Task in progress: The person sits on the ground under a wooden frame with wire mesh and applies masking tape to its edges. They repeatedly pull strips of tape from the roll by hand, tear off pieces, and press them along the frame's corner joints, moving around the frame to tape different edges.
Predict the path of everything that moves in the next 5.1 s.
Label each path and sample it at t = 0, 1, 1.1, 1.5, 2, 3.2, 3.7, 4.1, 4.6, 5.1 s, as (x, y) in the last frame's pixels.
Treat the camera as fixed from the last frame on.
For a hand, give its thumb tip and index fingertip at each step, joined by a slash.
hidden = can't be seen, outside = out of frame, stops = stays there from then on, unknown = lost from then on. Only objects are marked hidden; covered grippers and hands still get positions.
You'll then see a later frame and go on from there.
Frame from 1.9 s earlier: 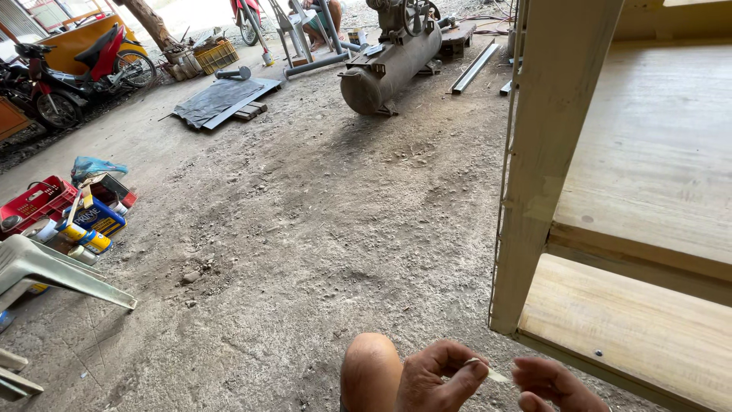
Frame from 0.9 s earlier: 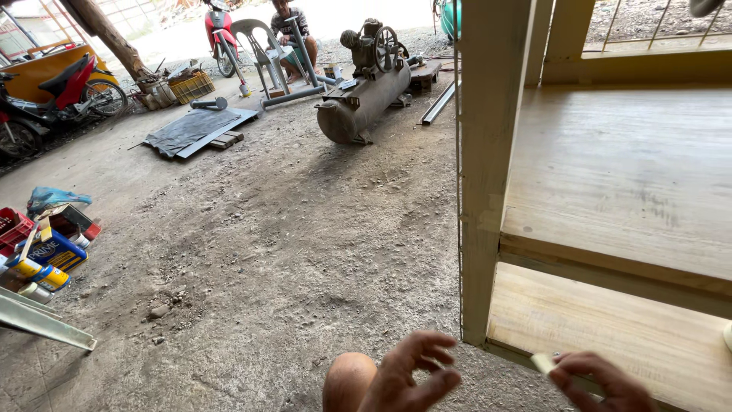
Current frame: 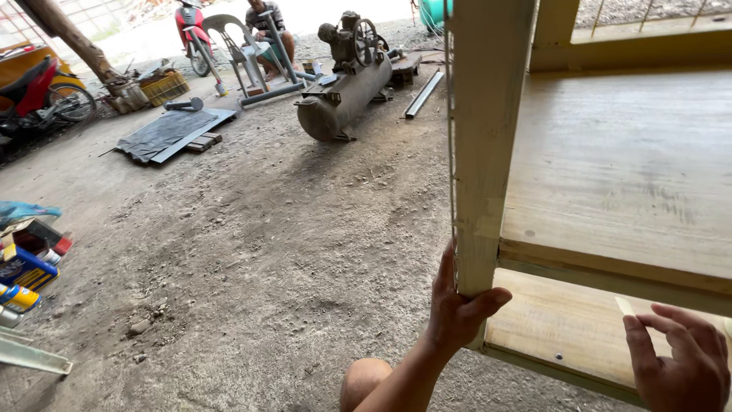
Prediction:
strip of masking tape: (624, 307) (630, 311) (629, 312) (629, 314) (508, 315) (498, 316) (488, 309) stops
left hand: (509, 292)/(467, 229) (508, 297)/(468, 233) (509, 298)/(470, 234) (502, 302)/(470, 247) (413, 306)/(423, 296) (487, 354)/(481, 336) (495, 385)/(487, 352) (485, 375)/(481, 348) (486, 369)/(496, 345) (490, 369)/(492, 347)
right hand: (627, 316)/(642, 324) (635, 321)/(645, 330) (637, 322)/(645, 330) (633, 322)/(646, 329) (520, 324)/(519, 317) (552, 359)/(547, 341) (539, 375)/(537, 358) (529, 377)/(523, 356) (528, 373)/(522, 352) (543, 376)/(542, 360)

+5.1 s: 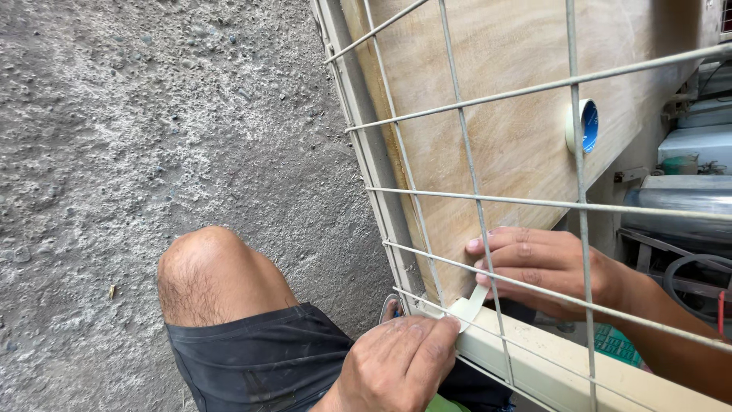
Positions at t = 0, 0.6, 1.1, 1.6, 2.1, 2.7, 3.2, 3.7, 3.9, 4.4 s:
masking tape roll with blue core: (581, 126) (581, 126) (581, 126) (581, 126) (581, 126) (581, 126) (581, 126) (568, 133) (563, 135) (551, 141)
left hand: (445, 333)/(449, 317) (448, 350)/(451, 329) (461, 351)/(455, 332) (463, 347)/(458, 327) (459, 377)/(466, 343) (441, 334)/(448, 303) (419, 296)/(417, 265) (397, 312)/(359, 270) (375, 310)/(336, 276) (366, 294)/(336, 298)
right hand: (493, 297)/(483, 279) (505, 303)/(506, 286) (512, 312)/(506, 297) (513, 329)/(508, 308) (508, 350)/(500, 316) (497, 291)/(485, 259) (452, 236)/(427, 211) (426, 318)/(408, 248) (512, 197)/(500, 176) (528, 134)/(527, 124)

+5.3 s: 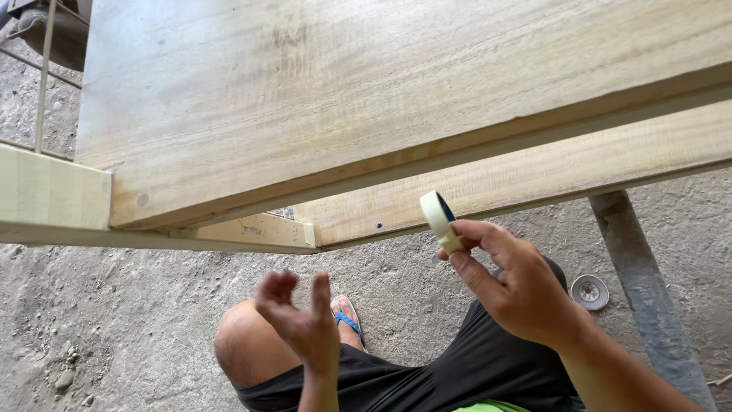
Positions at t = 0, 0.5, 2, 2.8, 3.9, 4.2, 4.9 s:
masking tape roll with blue core: (440, 221) (442, 227) (504, 206) (543, 184) (537, 112) stops
strip of masking tape: hidden hidden (442, 224) (473, 215) (376, 256) (438, 242) (362, 202)
left hand: (327, 278)/(282, 272) (338, 283)/(288, 272) (412, 226)/(390, 208) (490, 217)/(470, 162) (332, 264)/(365, 232) (212, 312)/(206, 282) (321, 220)/(318, 191)
right hand: (456, 262)/(447, 235) (451, 264)/(440, 233) (478, 233)/(490, 224) (513, 235)/(513, 227) (396, 271)/(389, 252) (434, 239)/(432, 241) (385, 200)/(397, 219)

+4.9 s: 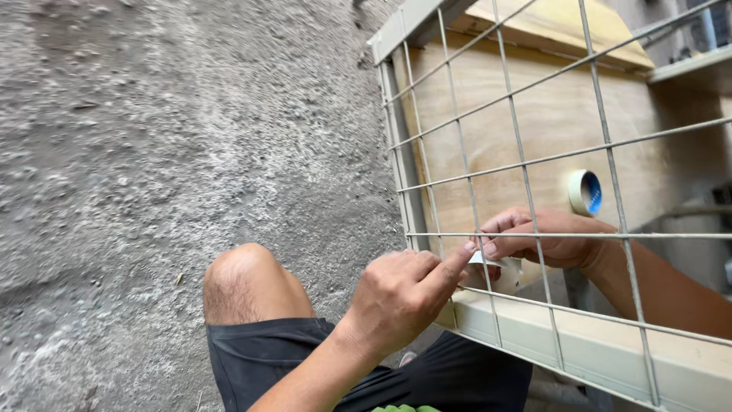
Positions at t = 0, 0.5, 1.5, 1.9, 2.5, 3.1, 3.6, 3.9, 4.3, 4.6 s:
strip of masking tape: (492, 259) (491, 254) (470, 294) (471, 293) (472, 297) (474, 299) (483, 310) (482, 316) (485, 322) (480, 316)
left hand: (457, 279)/(468, 247) (463, 268)/(452, 272) (455, 331)/(451, 307) (467, 333)/(463, 309) (457, 337)/(462, 311) (458, 333)/(458, 310) (456, 339)/(462, 319) (456, 343)/(464, 322) (469, 359)/(474, 348) (476, 351)/(468, 323)
right hand: (486, 251)/(480, 266) (493, 289)/(493, 235) (491, 322)/(480, 308) (489, 321)/(477, 308) (491, 321)/(474, 306) (500, 315)/(499, 299) (514, 328)/(513, 313) (517, 336)/(518, 323) (523, 345)/(522, 334) (522, 343)/(518, 316)

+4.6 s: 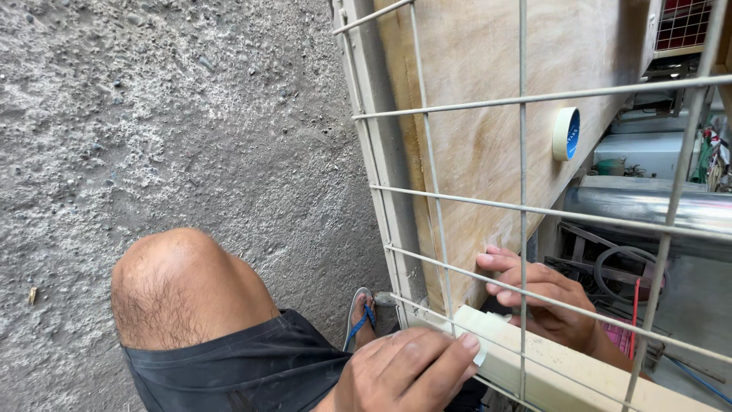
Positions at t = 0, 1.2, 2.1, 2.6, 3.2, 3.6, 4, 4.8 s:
masking tape roll with blue core: (566, 134) (566, 134) (566, 134) (553, 154) (536, 179) (506, 285) (548, 294) (573, 274)
strip of masking tape: (485, 340) (478, 315) stops
left hand: (470, 363)/(465, 340) (446, 354)/(465, 347) (380, 365)/(351, 295) (374, 285)/(348, 316) (419, 343)/(393, 369) (481, 316)/(492, 308) (498, 299)/(502, 289) (506, 274)/(502, 259)
right hand: (504, 323)/(502, 295) (592, 250)/(522, 243) (472, 279)/(424, 243) (497, 129)/(495, 118) (512, 187)/(499, 173) (474, 298)/(465, 285) (499, 296)/(492, 274) (518, 282)/(518, 261)

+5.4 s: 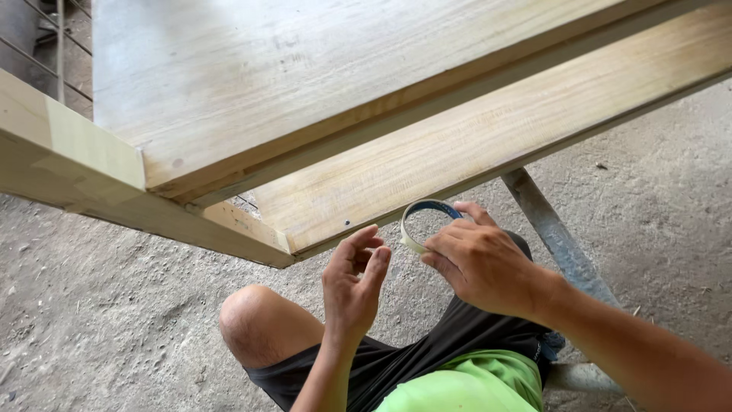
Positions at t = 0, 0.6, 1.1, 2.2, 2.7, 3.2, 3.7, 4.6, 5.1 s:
masking tape roll with blue core: (430, 225) (439, 218) (462, 191) (450, 220) (444, 117) (437, 130) stops
strip of masking tape: hidden (400, 230) (403, 216) (432, 241) (357, 247) (375, 276) (337, 308) (334, 209) (302, 240)
left hand: (387, 250)/(377, 232) (375, 235)/(379, 233) (364, 221)/(369, 217) (433, 247)/(433, 248) (315, 258)/(344, 235) (258, 300)/(239, 278) (318, 298)/(315, 301) (267, 257)/(261, 244) (276, 258)/(265, 245)
right hand: (422, 260)/(428, 253) (427, 244)/(442, 241) (442, 222)/(454, 219) (438, 252)/(447, 250) (406, 160)/(407, 140) (372, 264)/(367, 273) (368, 253)/(357, 242) (346, 217)/(337, 207) (331, 250)/(319, 237)

